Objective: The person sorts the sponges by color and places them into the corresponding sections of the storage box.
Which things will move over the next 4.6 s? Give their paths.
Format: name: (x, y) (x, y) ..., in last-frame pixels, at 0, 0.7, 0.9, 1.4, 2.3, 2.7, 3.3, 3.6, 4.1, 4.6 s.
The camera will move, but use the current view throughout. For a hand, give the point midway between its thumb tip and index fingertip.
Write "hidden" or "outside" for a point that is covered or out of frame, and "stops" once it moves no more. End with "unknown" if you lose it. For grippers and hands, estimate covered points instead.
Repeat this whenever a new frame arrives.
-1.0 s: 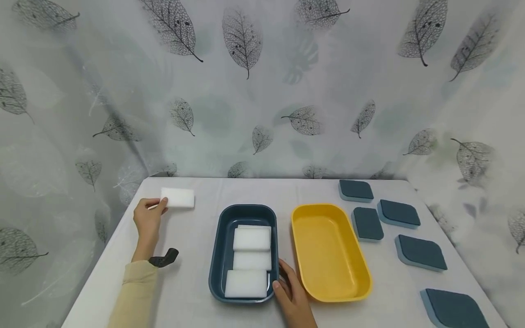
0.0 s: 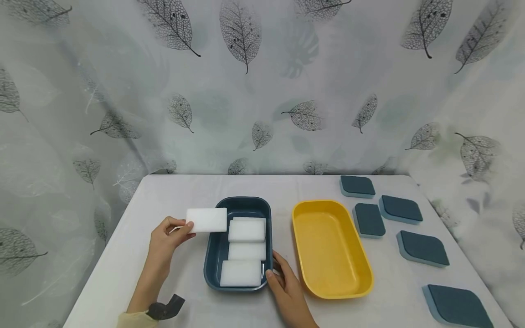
white sponge: (207, 220) (230, 241) (239, 246) stops
dark blue plastic tray: (240, 243) (235, 239) (234, 238) (232, 237) stops
left hand: (192, 225) (220, 235) (227, 240) (227, 242) (226, 242) (227, 242) (239, 235) (261, 242) (301, 251) (308, 251)
right hand: (270, 259) (265, 254) (264, 254) (260, 252) (259, 252) (259, 251) (274, 249) (301, 239) (360, 213) (366, 221)

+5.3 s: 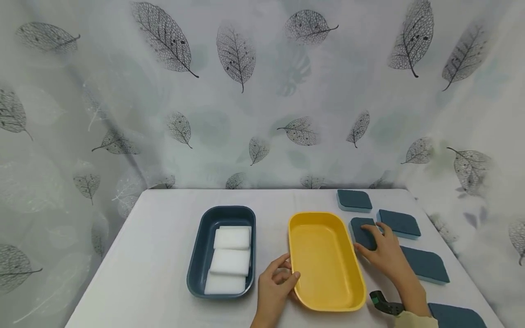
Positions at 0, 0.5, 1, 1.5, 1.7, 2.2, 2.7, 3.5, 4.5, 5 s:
blue scouring sponge: (365, 234) (364, 224) (334, 243) (321, 264) (315, 273) (313, 275) (314, 279) stops
right hand: (361, 238) (363, 228) (337, 247) (326, 268) (321, 277) (315, 277) (316, 277) (380, 239) unknown

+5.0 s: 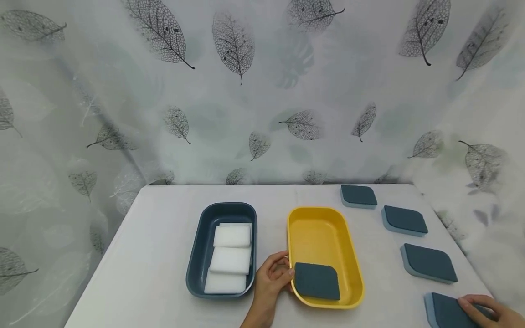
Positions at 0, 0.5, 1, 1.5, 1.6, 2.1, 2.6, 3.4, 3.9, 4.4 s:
blue scouring sponge: hidden (443, 295) (409, 261) (362, 237) (351, 233) (327, 239) (317, 247) (312, 252) stops

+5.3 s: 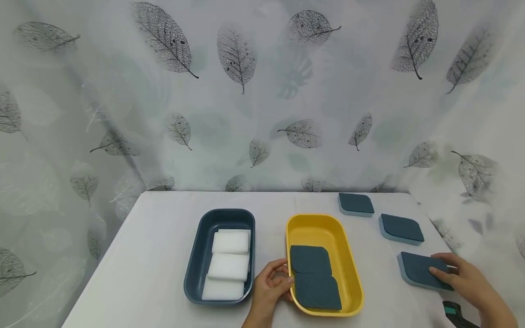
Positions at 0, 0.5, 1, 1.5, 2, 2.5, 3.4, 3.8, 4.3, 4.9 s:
blue scouring sponge: (428, 266) (425, 266) (400, 241) (364, 226) (339, 222) (321, 226) (314, 231) stops

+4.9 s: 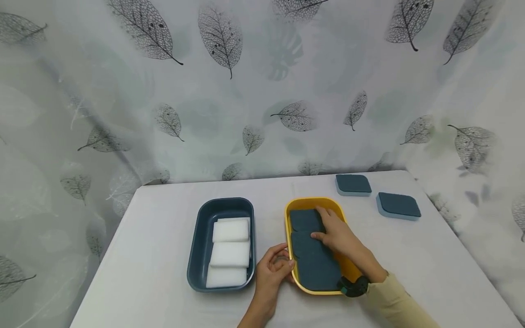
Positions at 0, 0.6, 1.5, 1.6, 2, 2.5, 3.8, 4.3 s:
blue scouring sponge: (354, 185) (354, 185) (354, 185) (354, 185) (351, 185) (352, 185) (320, 218) (312, 223)
right hand: (316, 221) (322, 215) (348, 183) (350, 183) (353, 185) (352, 184) (320, 217) (313, 224)

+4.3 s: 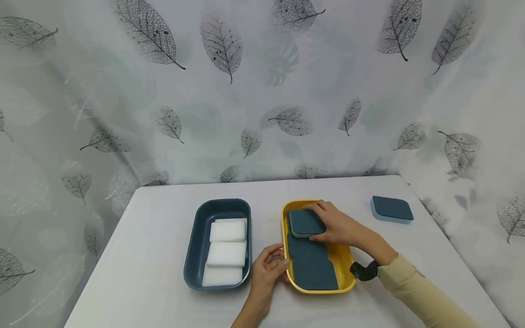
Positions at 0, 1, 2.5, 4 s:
blue scouring sponge: (392, 210) (392, 210) (384, 209) (380, 216)
right hand: (308, 225) (307, 226) (382, 208) (385, 217)

